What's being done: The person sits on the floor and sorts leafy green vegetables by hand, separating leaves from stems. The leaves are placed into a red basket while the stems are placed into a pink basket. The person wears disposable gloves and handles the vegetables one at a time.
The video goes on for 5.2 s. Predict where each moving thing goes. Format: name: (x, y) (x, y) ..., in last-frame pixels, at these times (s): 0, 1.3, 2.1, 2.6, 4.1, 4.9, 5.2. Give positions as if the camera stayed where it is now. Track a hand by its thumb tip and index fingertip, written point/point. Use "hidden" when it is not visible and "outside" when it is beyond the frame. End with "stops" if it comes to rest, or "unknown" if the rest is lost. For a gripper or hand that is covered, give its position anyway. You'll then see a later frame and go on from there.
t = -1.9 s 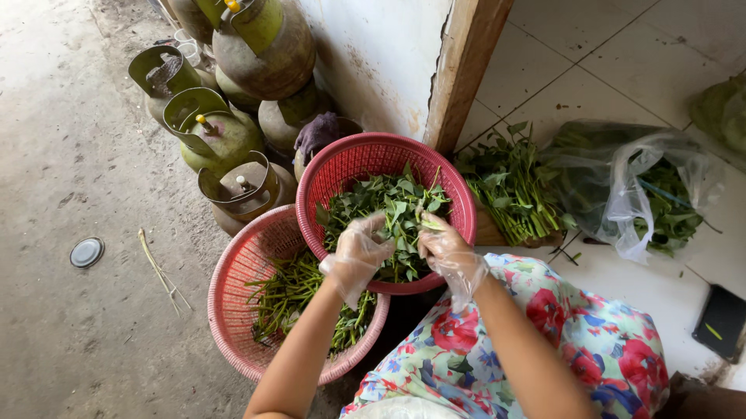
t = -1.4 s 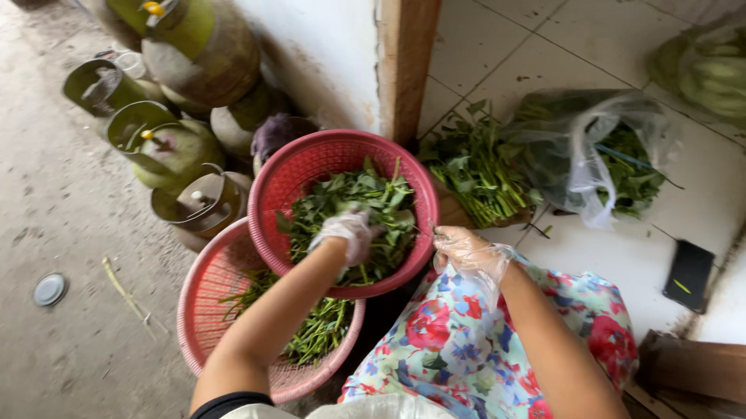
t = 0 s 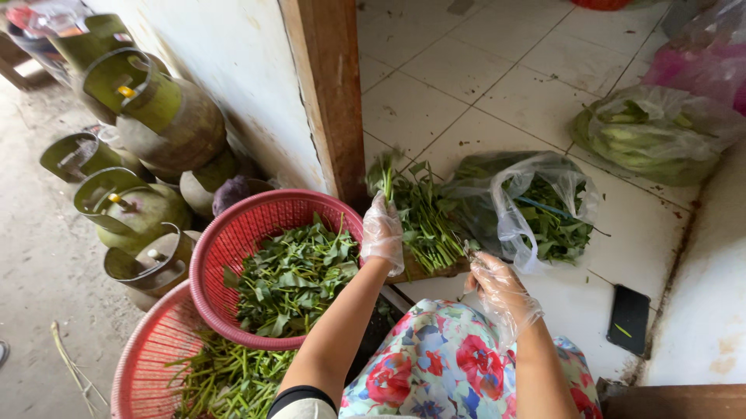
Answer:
small dark knife: (467, 244) hidden hidden (278, 291) (285, 297) (276, 298) (287, 294)
bunch of water spinach stalks: (385, 180) (237, 364) (216, 307) (261, 303) (260, 308) (259, 310) (241, 317)
left hand: (392, 203)/(386, 194) outside/(196, 406) (220, 349)/(220, 334) (254, 343)/(245, 320) (249, 340)/(252, 321) (251, 339)/(257, 323) (241, 348)/(250, 336)
right hand: (474, 267)/(471, 254) (288, 360)/(269, 346) (283, 304)/(271, 292) (284, 317)/(278, 292) (291, 306)/(282, 289) (283, 318)/(276, 293) (291, 300)/(280, 295)

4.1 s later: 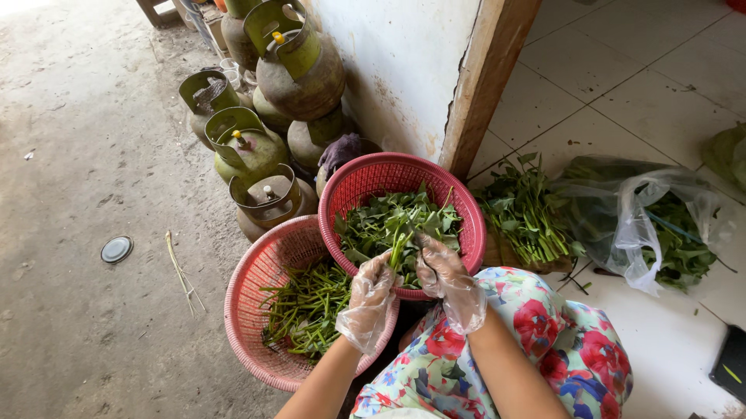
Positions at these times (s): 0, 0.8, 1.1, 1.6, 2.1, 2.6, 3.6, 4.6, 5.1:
small dark knife: (418, 243) (410, 242) (424, 240) (414, 248) hidden hidden (414, 240) (403, 242) (398, 244)
bunch of water spinach stalks: (399, 247) (399, 248) (392, 247) (393, 249) (387, 249) (387, 239) (396, 248) (383, 238) (376, 243)
left hand: (391, 270)/(392, 256) (395, 269)/(397, 258) (391, 274)/(395, 267) (387, 277)/(395, 270) (376, 267)/(374, 257) (378, 256)/(384, 246) (391, 269)/(394, 258) (387, 259)/(384, 251) (378, 253)/(383, 251)
right hand: (426, 252)/(415, 236) (415, 261)/(409, 239) (428, 246)/(415, 241) (425, 259)/(404, 248) (423, 251)/(418, 228) (416, 257)/(412, 232) (423, 250)/(411, 231) (409, 256)/(402, 234) (405, 259)/(400, 242)

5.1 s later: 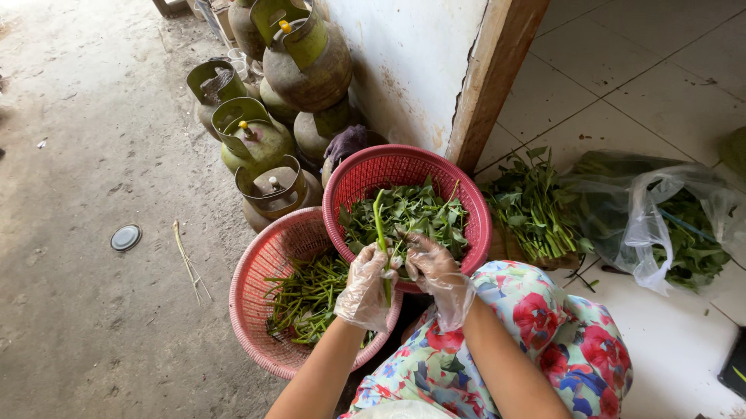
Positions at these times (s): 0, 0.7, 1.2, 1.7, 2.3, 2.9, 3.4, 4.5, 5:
small dark knife: (403, 236) (424, 215) (401, 240) (412, 228) (408, 229) hidden hidden (413, 223) (417, 226)
bunch of water spinach stalks: (381, 235) (412, 248) (400, 242) (402, 241) (405, 247) (414, 244) (399, 231) (405, 239) (409, 242)
left hand: (383, 246)/(388, 243) (411, 280)/(410, 251) (404, 270)/(396, 242) (406, 274)/(398, 242) (408, 276)/(409, 248) (401, 268)/(409, 247) (391, 258)/(391, 237) (400, 271)/(403, 244) (403, 265)/(403, 244)
right hand: (410, 251)/(405, 234) (424, 235)/(427, 211) (408, 256)/(405, 234) (420, 251)/(415, 230) (412, 246)/(406, 225) (421, 249)/(413, 234) (417, 258)/(406, 240) (421, 247)/(414, 226) (424, 244)/(417, 224)

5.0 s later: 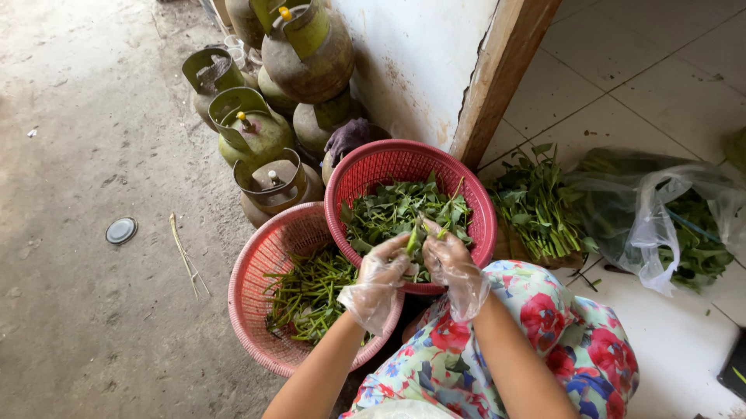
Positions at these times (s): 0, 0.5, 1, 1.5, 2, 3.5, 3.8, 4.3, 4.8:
small dark knife: (421, 222) (419, 226) (417, 229) (415, 232) hidden (421, 239) (470, 229) (570, 207) (610, 220)
bunch of water spinach stalks: (413, 239) (400, 236) (409, 231) (408, 225) (399, 228) (406, 243) (383, 240) hidden hidden
left hand: (406, 262)/(406, 240) (401, 250)/(397, 226) (409, 255)/(404, 232) (403, 244)/(406, 229) (396, 231)/(397, 227) (403, 250)/(405, 233) (378, 248)/(380, 227) (476, 257)/(479, 249) (498, 242)/(494, 235)
right hand: (428, 240)/(421, 220) (415, 255)/(410, 230) (413, 250)/(410, 226) (422, 248)/(414, 235) (426, 249)/(417, 231) (423, 244)/(418, 232) (442, 240)/(437, 228) (577, 222)/(566, 212) (613, 240)/(611, 230)

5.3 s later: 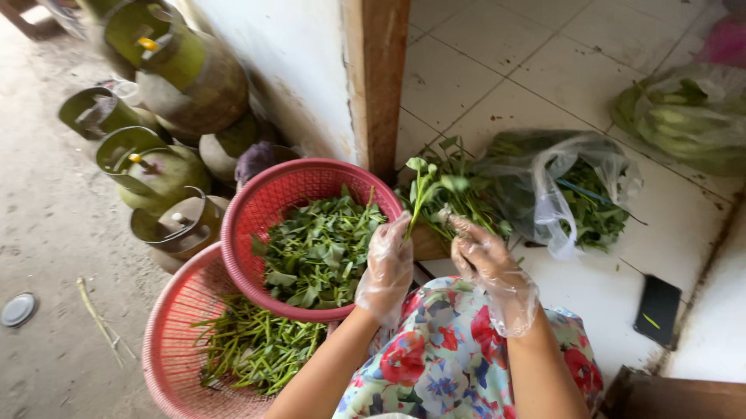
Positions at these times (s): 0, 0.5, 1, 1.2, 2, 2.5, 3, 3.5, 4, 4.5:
small dark knife: (446, 216) (328, 257) (304, 276) (294, 284) (317, 278) (310, 277) (302, 283) (302, 281) (321, 273) (311, 279)
bunch of water spinach stalks: (418, 196) (317, 275) (282, 283) (289, 272) (312, 277) (304, 279) (301, 280) (297, 277) (309, 277) (308, 276)
left hand: (405, 239)/(408, 216) (288, 317)/(296, 296) (286, 317)/(275, 288) (296, 314)/(284, 284) (310, 310)/(304, 285) (297, 305)/(298, 292) (294, 297)/(297, 286) (293, 300)/(296, 282) (303, 294)/(305, 282) (304, 296)/(307, 276)
right hand: (462, 245)/(451, 225) (341, 271)/(336, 261) (320, 288)/(307, 265) (315, 307)/(311, 284) (323, 294)/(315, 273) (322, 293)/(310, 275) (315, 306)/(305, 278) (320, 306)/(308, 280) (333, 295)/(323, 271) (324, 299)/(314, 275)

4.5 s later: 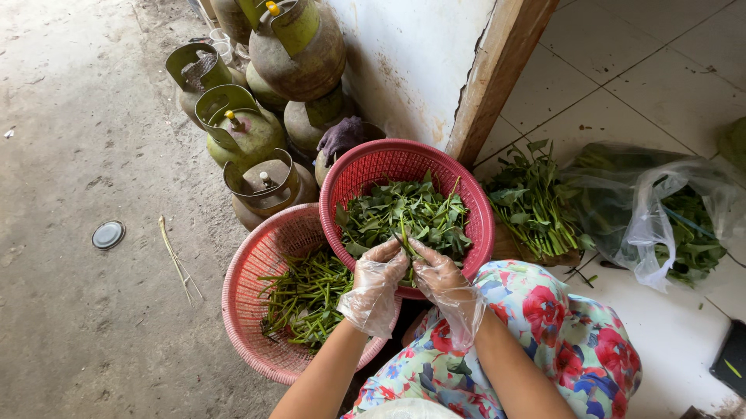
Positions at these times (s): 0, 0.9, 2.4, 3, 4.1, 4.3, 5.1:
small dark knife: (403, 244) (417, 235) hidden (589, 235) (559, 237) (496, 223) (410, 244)
bunch of water spinach stalks: hidden hidden hidden (517, 215) (531, 134) (497, 198) (367, 262)
left hand: (405, 256)/(406, 239) (406, 251)/(402, 244) (513, 242)/(507, 219) (521, 240)/(515, 227) (503, 179)/(504, 171) (464, 243)/(472, 230) (349, 281)/(355, 280)
right hand: (414, 265)/(406, 242) (427, 256)/(418, 236) (593, 253)/(597, 242) (577, 249)/(579, 236) (570, 266)/(558, 238) (508, 265)/(499, 231) (408, 235)/(409, 250)

